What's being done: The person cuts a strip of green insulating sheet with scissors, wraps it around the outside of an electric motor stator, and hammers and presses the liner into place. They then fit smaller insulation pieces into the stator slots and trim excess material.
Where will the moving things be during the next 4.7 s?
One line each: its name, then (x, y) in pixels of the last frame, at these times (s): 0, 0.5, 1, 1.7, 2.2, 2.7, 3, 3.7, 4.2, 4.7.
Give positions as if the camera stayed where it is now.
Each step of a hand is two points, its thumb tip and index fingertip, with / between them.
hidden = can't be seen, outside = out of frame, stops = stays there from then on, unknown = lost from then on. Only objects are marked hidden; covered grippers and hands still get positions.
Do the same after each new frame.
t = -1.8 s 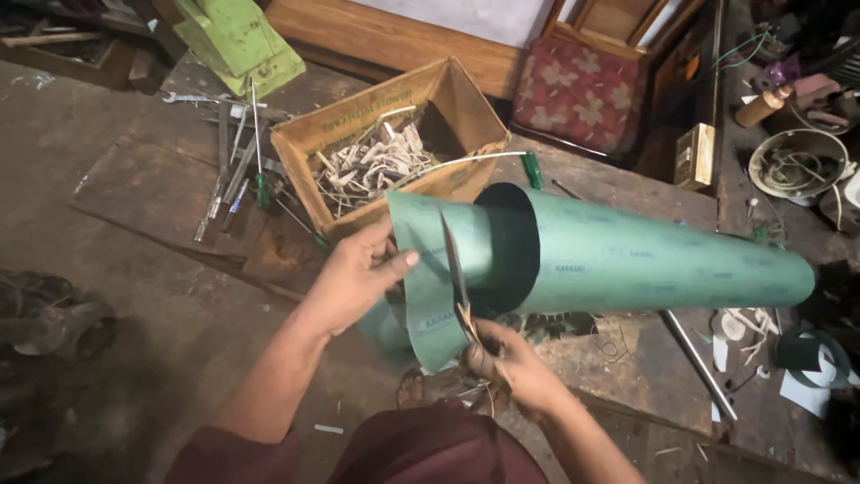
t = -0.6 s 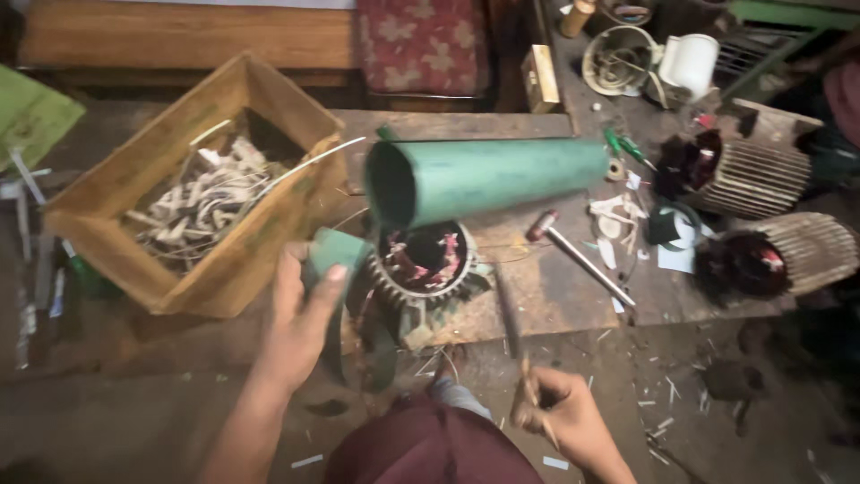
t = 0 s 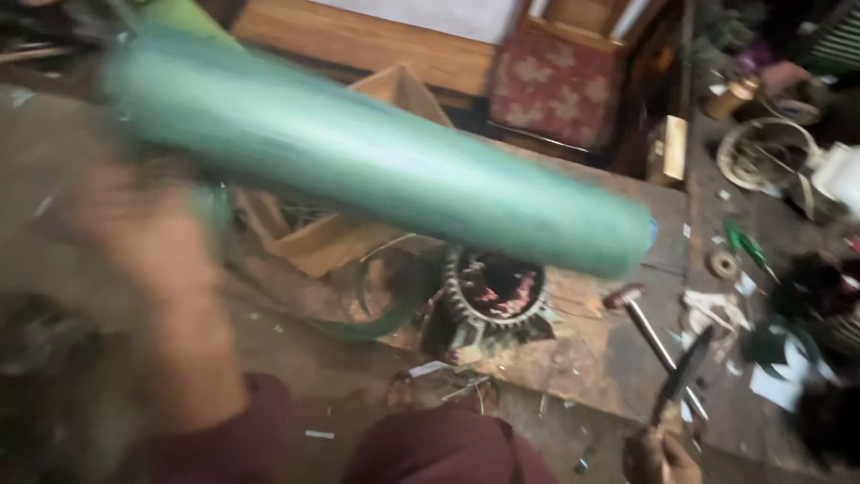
large roll of green insulating sheet: (376, 159) (158, 117) (223, 198) stops
brass-handled scissors: (668, 401) (598, 364) (588, 325) stops
long curled green strip: (343, 320) (248, 295) (288, 289) (741, 415) (794, 252) (652, 267) stops
left hand: (186, 174)/(128, 136) (63, 178)/(57, 173) (308, 257)/(297, 236) (468, 307)/(439, 270) (449, 270)/(448, 296) (448, 281)/(457, 263) (472, 285)/(485, 259) (471, 303)/(468, 289) (481, 293)/(484, 284) (469, 264)/(494, 258)
right hand: (632, 394)/(623, 399) (596, 377)/(608, 374) (637, 398)/(632, 382) outside (766, 271)/(766, 260) (673, 293)/(682, 276) (628, 290)/(622, 289) (539, 331)/(546, 321) (543, 336)/(552, 322) (572, 285)/(552, 264)

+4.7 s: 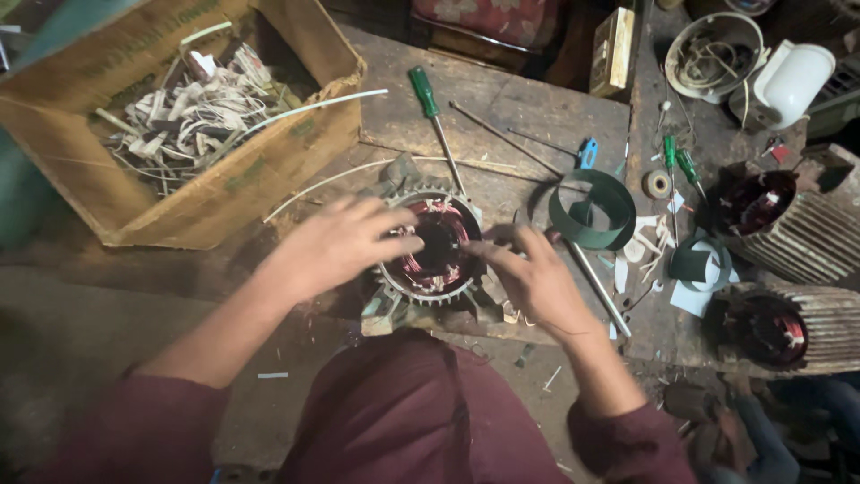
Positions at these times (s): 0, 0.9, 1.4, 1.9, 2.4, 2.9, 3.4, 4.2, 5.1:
long curled green strip: (593, 210) (593, 210) (593, 210) (593, 210) (593, 210) (615, 214) (635, 250) (496, 293) (535, 235)
left hand: (378, 254)/(407, 244) (398, 231)/(400, 226) (397, 249)/(411, 239) (439, 301)/(435, 270) (444, 313)/(441, 281) (447, 324)/(485, 295) (473, 221)/(464, 215) (406, 375)/(403, 357) (388, 311)/(404, 299)
right hand: (500, 270)/(477, 247) (476, 226)/(453, 216) (486, 240)/(455, 214) (482, 270)/(483, 257) (558, 261)/(568, 247) (613, 263)/(631, 249) (644, 320)/(660, 297) (569, 380)/(560, 354) (499, 329)/(494, 293)

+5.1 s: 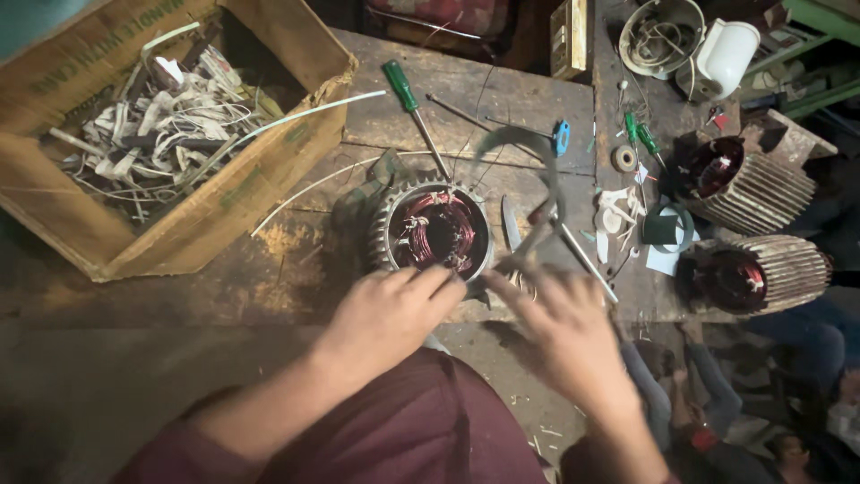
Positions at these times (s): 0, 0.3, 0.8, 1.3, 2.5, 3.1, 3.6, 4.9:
long curled green strip: (537, 215) (513, 216) (498, 206) (491, 180) (556, 230) (526, 216) (509, 199) (463, 171)
left hand: (424, 306)/(439, 291) (407, 289)/(429, 266) (400, 289)/(418, 270) (409, 297)/(424, 279) (455, 311)/(460, 302) (414, 294)/(436, 271) (394, 267)/(410, 256) (393, 286)/(415, 258)
right hand: (532, 308)/(524, 273) (519, 273)/(499, 250) (507, 269)/(481, 248) (516, 290)/(487, 263) (579, 270)/(578, 255) (520, 279)/(489, 258) (487, 288)/(462, 255) (490, 237)/(501, 238)

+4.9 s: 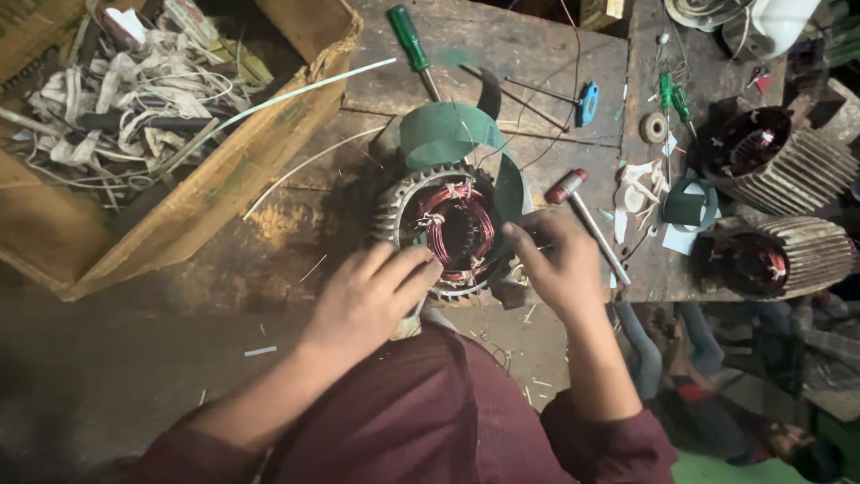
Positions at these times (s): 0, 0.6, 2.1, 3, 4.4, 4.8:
brass-handled scissors: (520, 262) (520, 262) hidden (606, 269) (725, 281) (732, 287)
long curled green strip: (484, 148) (626, 169) (762, 286) (705, 247) (821, 247) (848, 233)
left hand: (409, 291)/(433, 261) (505, 317)/(525, 299) (628, 288)/(609, 264) (596, 224)/(586, 230) (715, 204)/(687, 200) (685, 211)/(664, 211)
right hand: (515, 233)/(527, 233) (619, 248)/(618, 263) (693, 281)/(672, 266) (560, 283)/(575, 262) (667, 293)/(631, 295) (668, 285)/(639, 290)

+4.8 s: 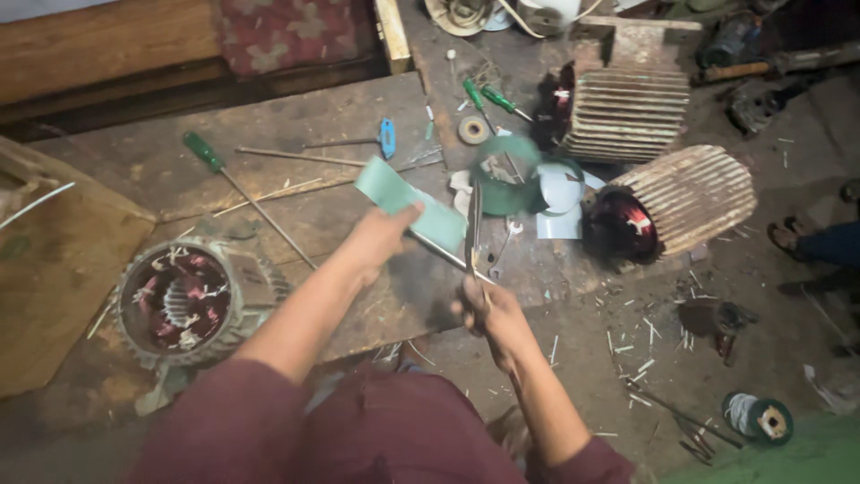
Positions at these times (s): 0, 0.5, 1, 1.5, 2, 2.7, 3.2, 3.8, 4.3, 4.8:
brass-handled scissors: (473, 262) (477, 245) (461, 197) (406, 326) (422, 312) (426, 285) (430, 274) (434, 260) (455, 237) (410, 296)
short green insulation piece: (414, 206) (398, 264) (396, 270) (341, 198) (361, 213) (386, 238) (393, 246) (403, 269) (352, 265) (321, 260)
left hand: (423, 198)/(429, 205) (376, 253)/(385, 247) (396, 276)/(394, 296) (347, 214)/(359, 235) (367, 226)/(377, 251) (394, 254)/(412, 284) (400, 259)/(418, 285) (403, 281)/(418, 311) (392, 281)/(391, 250) (368, 238)/(372, 235)
right hand: (468, 281)/(455, 296) (443, 295)/(447, 286) (435, 239)/(444, 230) (408, 393)/(409, 367) (415, 369)/(424, 361) (409, 335)/(428, 334) (414, 332)/(421, 333) (429, 315)/(422, 303) (424, 300)/(433, 301) (407, 363)/(395, 346)

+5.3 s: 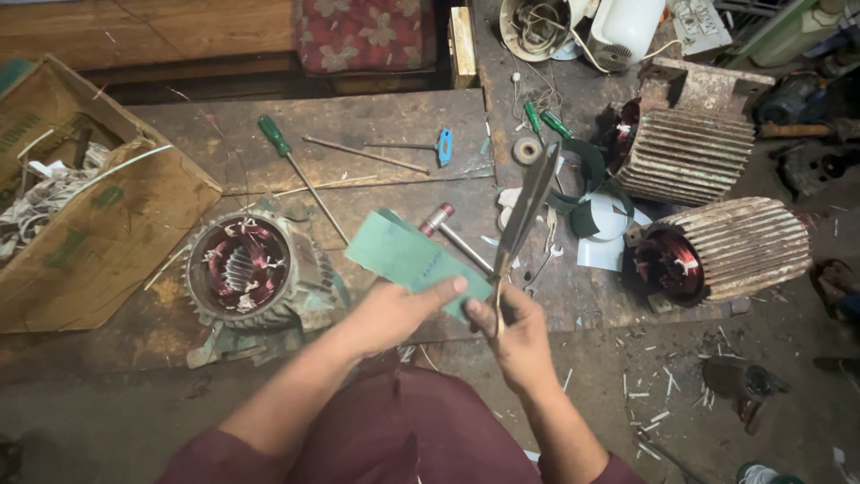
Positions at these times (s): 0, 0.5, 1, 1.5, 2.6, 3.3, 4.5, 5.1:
brass-handled scissors: (505, 258) (472, 289) (459, 289) (485, 298) (473, 309) (477, 313) (428, 310) (445, 280)
short green insulation piece: (419, 265) (410, 261) (421, 287) (414, 301) (437, 312) (398, 330) (394, 285) (350, 314)
left hand: (454, 276)/(449, 247) (391, 210)/(418, 216) (426, 244)/(436, 241) (445, 266)/(446, 273) (448, 262)/(445, 249) (445, 283)/(434, 279) (386, 239)/(386, 241) (391, 324)/(367, 309)
right hand: (470, 311)/(470, 312) (440, 325)/(448, 317) (435, 354)/(463, 337) (478, 357)/(510, 344) (454, 365)/(467, 341) (467, 368)/(492, 351) (404, 356)/(425, 336) (455, 298)/(456, 284)

